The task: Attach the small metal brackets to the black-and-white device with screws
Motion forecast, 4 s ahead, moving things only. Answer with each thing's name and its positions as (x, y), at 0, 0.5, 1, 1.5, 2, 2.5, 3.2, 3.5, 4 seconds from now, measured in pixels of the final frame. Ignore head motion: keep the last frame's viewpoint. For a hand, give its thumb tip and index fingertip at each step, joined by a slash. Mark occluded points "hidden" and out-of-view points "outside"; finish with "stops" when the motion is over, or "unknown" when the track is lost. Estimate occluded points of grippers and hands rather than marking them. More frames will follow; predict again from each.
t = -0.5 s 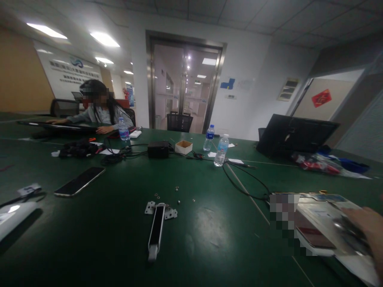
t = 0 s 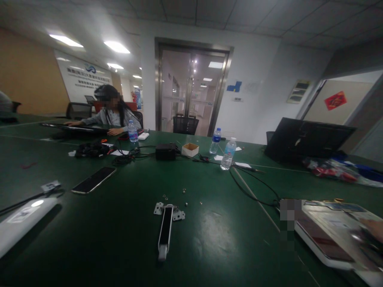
right hand: (337, 246)/(358, 269) (177, 200)/(173, 202) (181, 208)/(179, 206) (179, 209)/(177, 210) (179, 210)/(178, 209) (179, 209)/(178, 203) (182, 208)/(180, 203) (177, 209)/(176, 206) (177, 208)/(177, 207)

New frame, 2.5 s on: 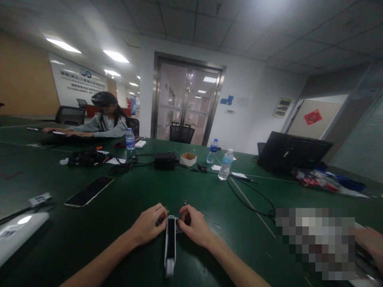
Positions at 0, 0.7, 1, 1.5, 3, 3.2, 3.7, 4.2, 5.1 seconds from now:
right hand: (181, 222)/(180, 216) (184, 222)/(182, 216) (179, 223)/(178, 220) (179, 222)/(179, 220) (179, 222)/(179, 220) (179, 222)/(178, 220) (179, 223)/(179, 218) (180, 223)/(178, 219) (194, 214)/(191, 209)

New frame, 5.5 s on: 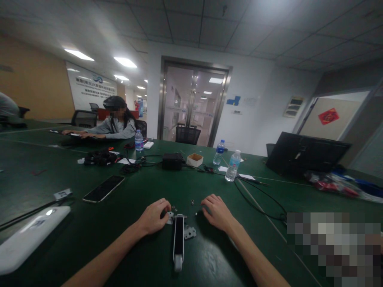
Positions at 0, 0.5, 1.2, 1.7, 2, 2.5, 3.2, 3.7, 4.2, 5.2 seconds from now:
black-and-white elongated device: (179, 240) (179, 240) (179, 240) (179, 240) (179, 240) (179, 240) (179, 240) (179, 240) (179, 240) (187, 243)
small metal bracket: (170, 218) (169, 217) (165, 213) (164, 212) (163, 211) (159, 218) (154, 230) stops
left hand: (168, 214)/(170, 213) (173, 219)/(175, 216) (167, 215)/(170, 213) (172, 210)/(177, 211) (167, 212)/(169, 213) (164, 214)/(166, 215) (172, 213)/(172, 214) (172, 215)/(173, 217) (172, 216)/(174, 217) (173, 221)/(174, 223)
right hand: (204, 208)/(201, 206) (197, 213)/(194, 212) (188, 218)/(187, 219) (188, 218)/(188, 219) (189, 218)/(188, 219) (189, 218)/(188, 219) (205, 204)/(203, 206) (206, 203)/(204, 205) (201, 207)/(199, 208) (187, 219)/(187, 222)

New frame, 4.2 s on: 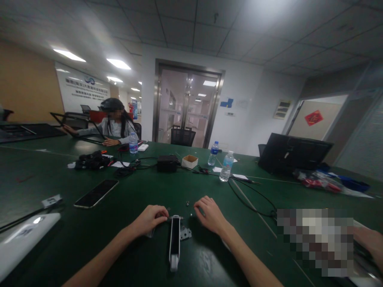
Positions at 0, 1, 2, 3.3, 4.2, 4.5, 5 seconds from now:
black-and-white elongated device: (175, 241) (182, 245) (183, 244) (177, 241) stops
right hand: (196, 208)/(194, 209) (183, 221)/(182, 223) (183, 219)/(182, 220) (183, 219)/(184, 217) (207, 220)/(204, 220) (205, 224)/(204, 224) (204, 219)/(203, 218)

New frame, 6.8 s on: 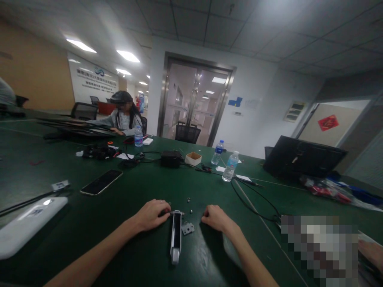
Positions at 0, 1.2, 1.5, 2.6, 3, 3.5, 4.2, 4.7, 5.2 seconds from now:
small metal bracket: hidden hidden hidden (153, 226) (153, 220) (159, 214) (163, 214) (165, 214) (166, 217)
small metal bracket: (188, 229) (188, 229) (188, 229) (188, 229) (189, 225) (191, 219) (188, 217) stops
left hand: (169, 215)/(171, 214) (175, 217)/(179, 218) (174, 218)/(178, 217) (169, 215)/(171, 207) (156, 231)/(159, 216) (163, 219)/(163, 214) (168, 219)/(169, 213) (169, 218)/(172, 214) (169, 221)/(173, 217)
right hand: (204, 219)/(203, 221) (180, 216)/(179, 216) (179, 216)/(180, 214) (187, 214)/(186, 214) (186, 230)/(190, 222) (193, 227)/(190, 216) (191, 223)/(185, 215) (186, 216)/(183, 216) (185, 215)/(183, 217)

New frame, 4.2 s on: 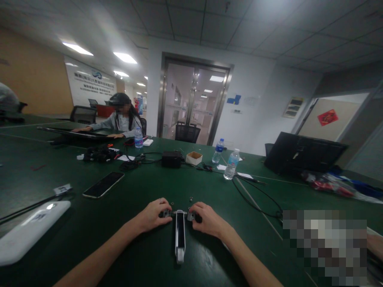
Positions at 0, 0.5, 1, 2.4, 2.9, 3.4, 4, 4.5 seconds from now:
left hand: (172, 219)/(172, 213) (172, 218)/(175, 214) (172, 221)/(176, 217) (166, 206)/(173, 204) (164, 205)/(166, 205) (162, 205)/(163, 207) (169, 214)/(171, 214) (169, 216)/(171, 215)
right hand: (195, 222)/(188, 215) (189, 216)/(186, 216) (188, 215)/(186, 216) (198, 202)/(194, 201) (193, 209)/(190, 212) (190, 215)/(186, 216) stops

